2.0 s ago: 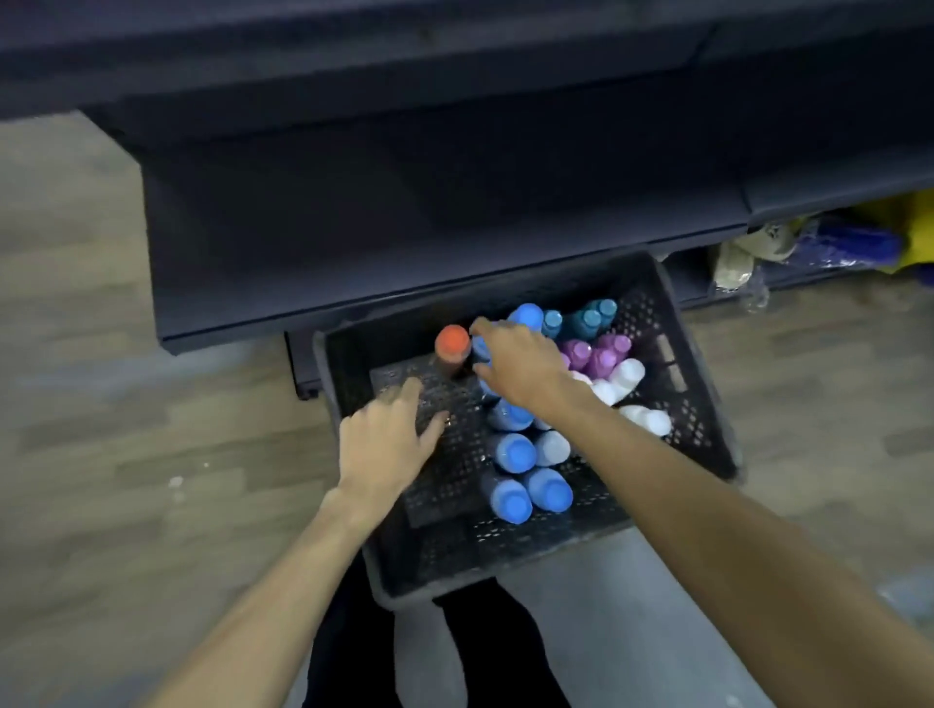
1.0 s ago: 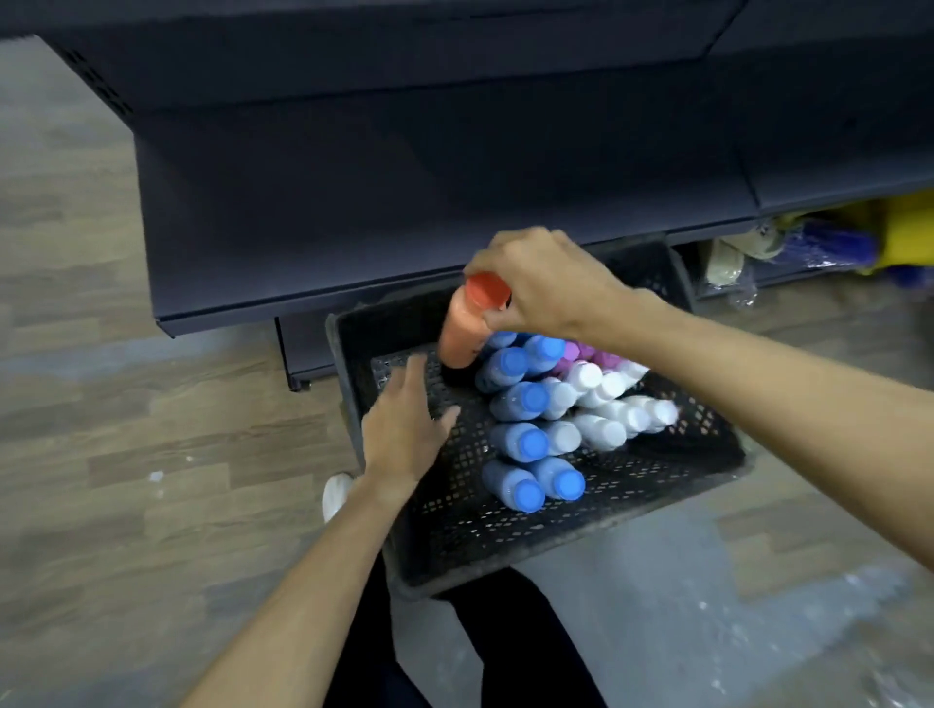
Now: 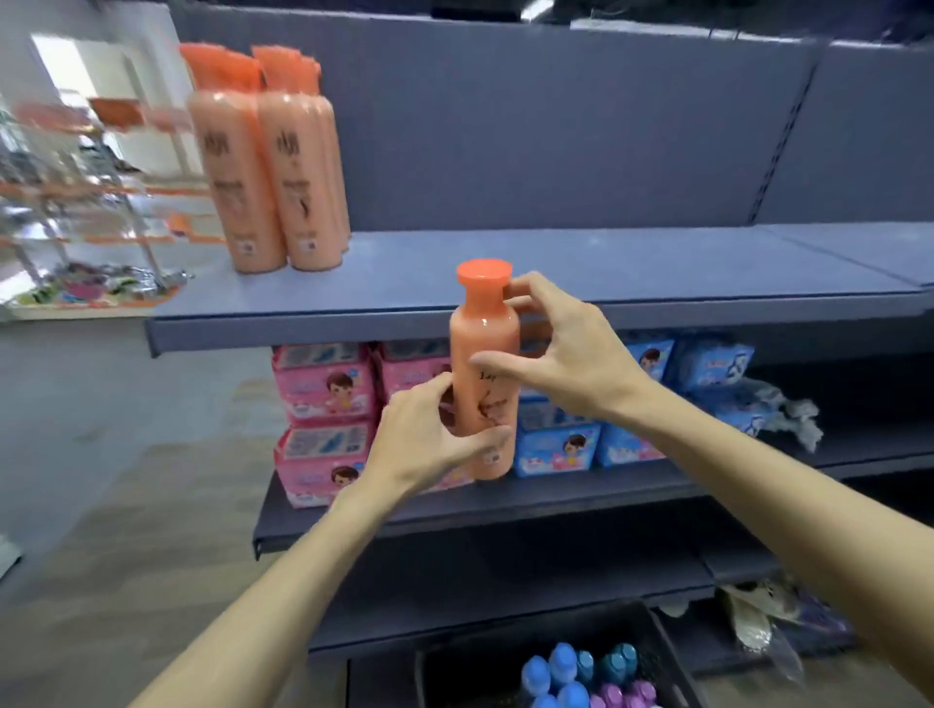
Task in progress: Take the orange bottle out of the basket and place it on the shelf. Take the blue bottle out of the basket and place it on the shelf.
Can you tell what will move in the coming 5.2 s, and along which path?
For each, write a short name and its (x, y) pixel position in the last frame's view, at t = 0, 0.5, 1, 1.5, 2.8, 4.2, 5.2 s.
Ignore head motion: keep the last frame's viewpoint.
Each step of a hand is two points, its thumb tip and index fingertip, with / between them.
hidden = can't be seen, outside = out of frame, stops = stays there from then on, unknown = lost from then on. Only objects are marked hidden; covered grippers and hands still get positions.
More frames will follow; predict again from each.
orange shampoo bottle: (485, 371) (289, 148) (219, 185) stops
light blue shampoo bottle: (546, 702) (546, 702) (546, 702) (546, 702) (546, 702) (533, 680) (551, 406)
left hand: (511, 431)/(488, 391) (323, 231)/(285, 174) (251, 235)/(210, 188) (237, 230)/(201, 185) (530, 453)/(511, 416) outside/(509, 691) (571, 456)/(530, 429)
right hand: (473, 359)/(492, 302) (230, 88)/(268, 19) (161, 129)/(208, 94) (153, 126)/(193, 98) (544, 413)/(545, 370) (544, 683)/(534, 656) (560, 399)/(571, 355)

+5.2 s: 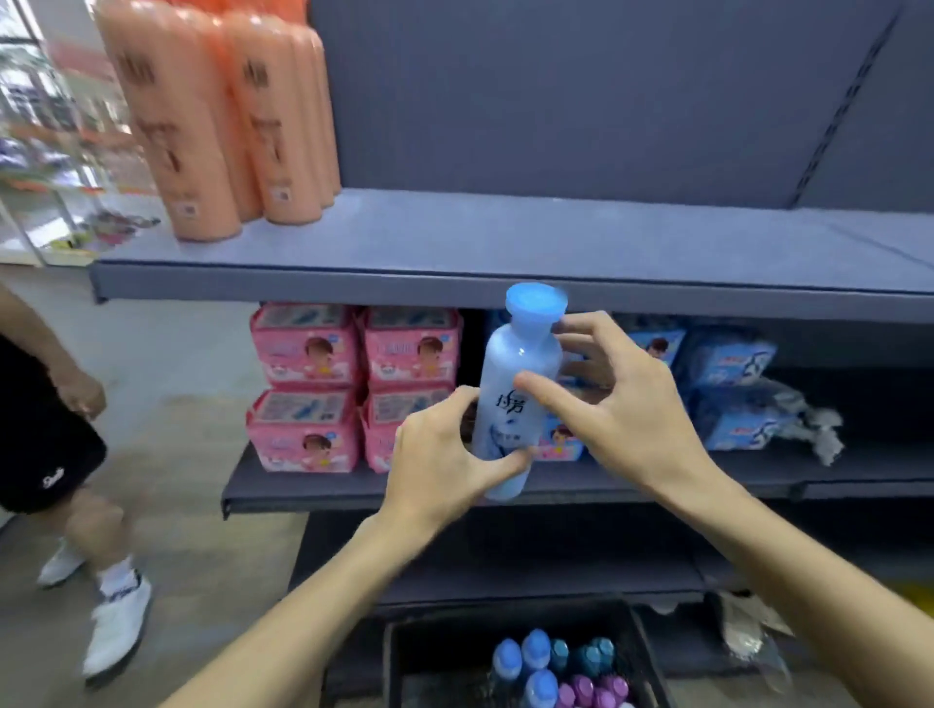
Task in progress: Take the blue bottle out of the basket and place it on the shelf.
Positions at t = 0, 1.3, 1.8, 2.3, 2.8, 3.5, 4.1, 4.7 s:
light blue shampoo bottle: (517, 391) (375, 104) (368, 87) (371, 91) stops
left hand: (537, 449)/(498, 414) (410, 157)/(359, 150) (391, 157)/(353, 141) (386, 154)/(350, 135) (403, 159)/(362, 144) (529, 385)/(510, 347) outside/(503, 687) outside/(479, 695)
right hand: (524, 384)/(544, 335) (369, 68)/(398, 43) (364, 70)/(385, 51) (362, 72)/(383, 53) (379, 100)/(407, 52) (550, 335)/(559, 295) (533, 680)/(540, 653) (513, 662)/(507, 637)

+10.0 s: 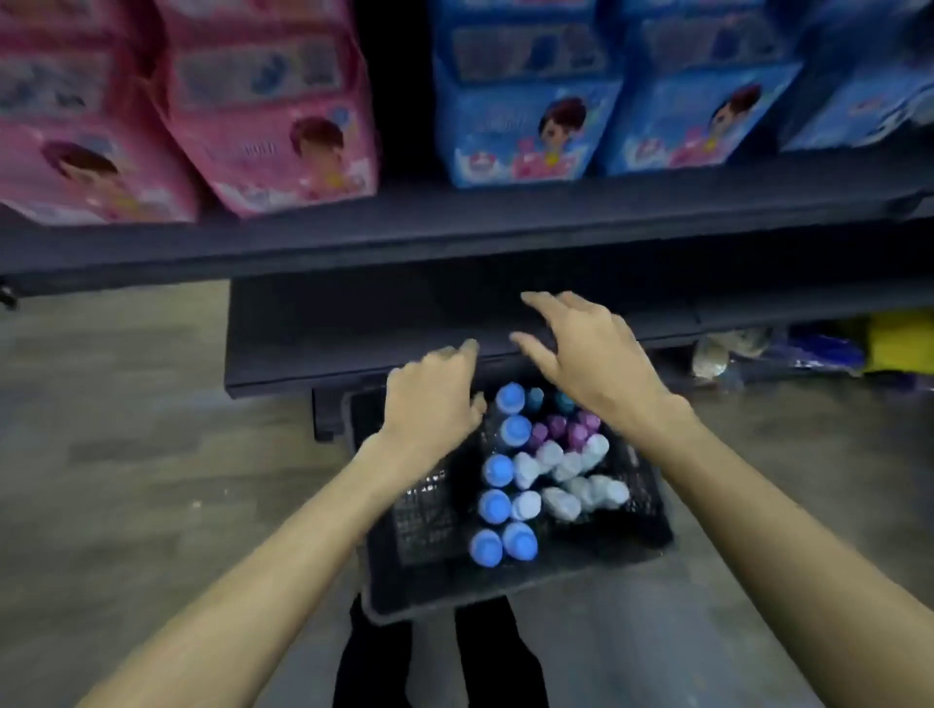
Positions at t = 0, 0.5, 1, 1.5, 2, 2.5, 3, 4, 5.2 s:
light blue shampoo bottle: (498, 470) (492, 471) (469, 454) (446, 406) outside hidden hidden hidden outside
left hand: (487, 388)/(472, 346) (452, 493)/(459, 466) (458, 499)/(455, 458) (468, 441)/(451, 401) (360, 155)/(336, 58) unknown
right hand: (513, 332)/(523, 289) (498, 481)/(493, 453) (474, 459)/(478, 435) (436, 382)/(455, 346) unknown

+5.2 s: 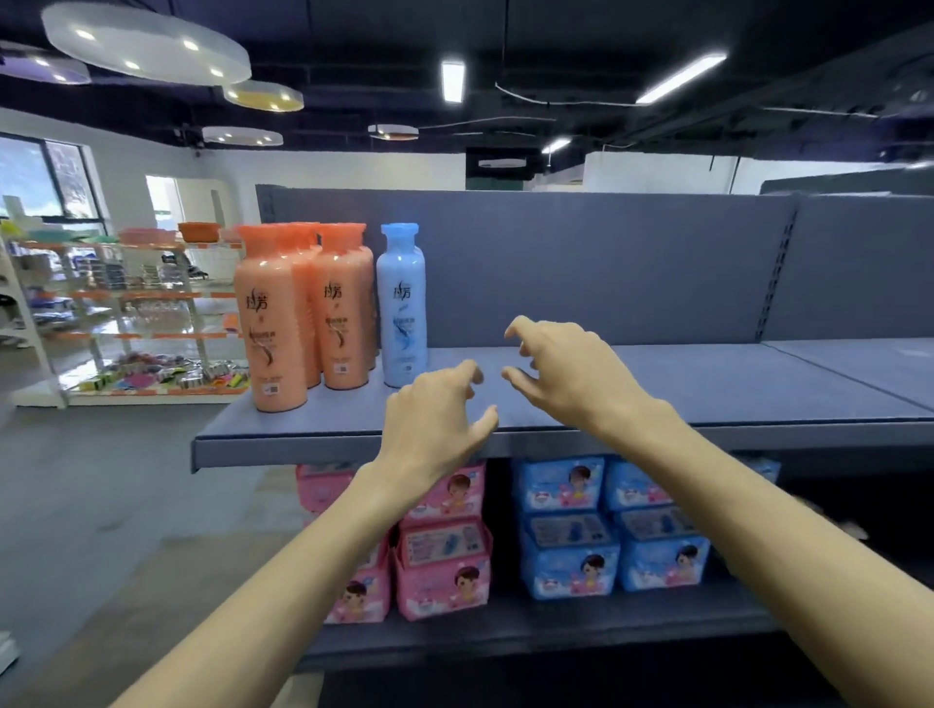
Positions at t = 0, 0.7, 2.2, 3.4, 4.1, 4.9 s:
light blue shampoo bottle: outside outside (595, 659) (423, 328) (396, 318) (399, 313)
left hand: (496, 401)/(480, 375) outside outside/(587, 660) (443, 362)/(420, 350) (414, 350)/(383, 330) (402, 385)/(374, 352)
right hand: (502, 365)/(511, 336) outside (611, 626)/(594, 578) (413, 300)/(438, 259) (385, 293)/(409, 268) (411, 325)/(431, 280)

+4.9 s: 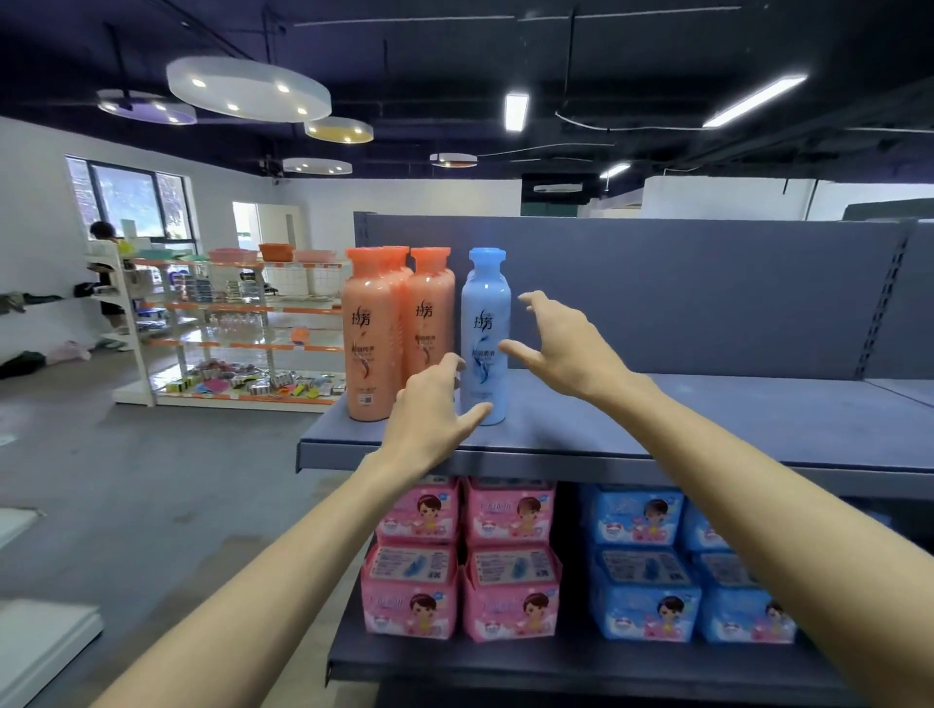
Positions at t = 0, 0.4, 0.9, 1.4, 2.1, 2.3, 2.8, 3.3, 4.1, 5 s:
light blue shampoo bottle: outside outside outside outside outside outside (650, 577) (623, 389) (566, 346) (531, 305)
left hand: (492, 403)/(464, 370) (584, 503)/(560, 472) outside outside outside outside (661, 635)/(628, 591) (628, 446)/(598, 418) (572, 382)/(538, 380) (525, 360)/(503, 345)
right hand: (503, 345)/(522, 303) (577, 450)/(587, 416) outside outside outside outside/(660, 696) (655, 603)/(667, 522) (618, 378)/(642, 308) (560, 324)/(582, 295) (526, 302)/(541, 283)

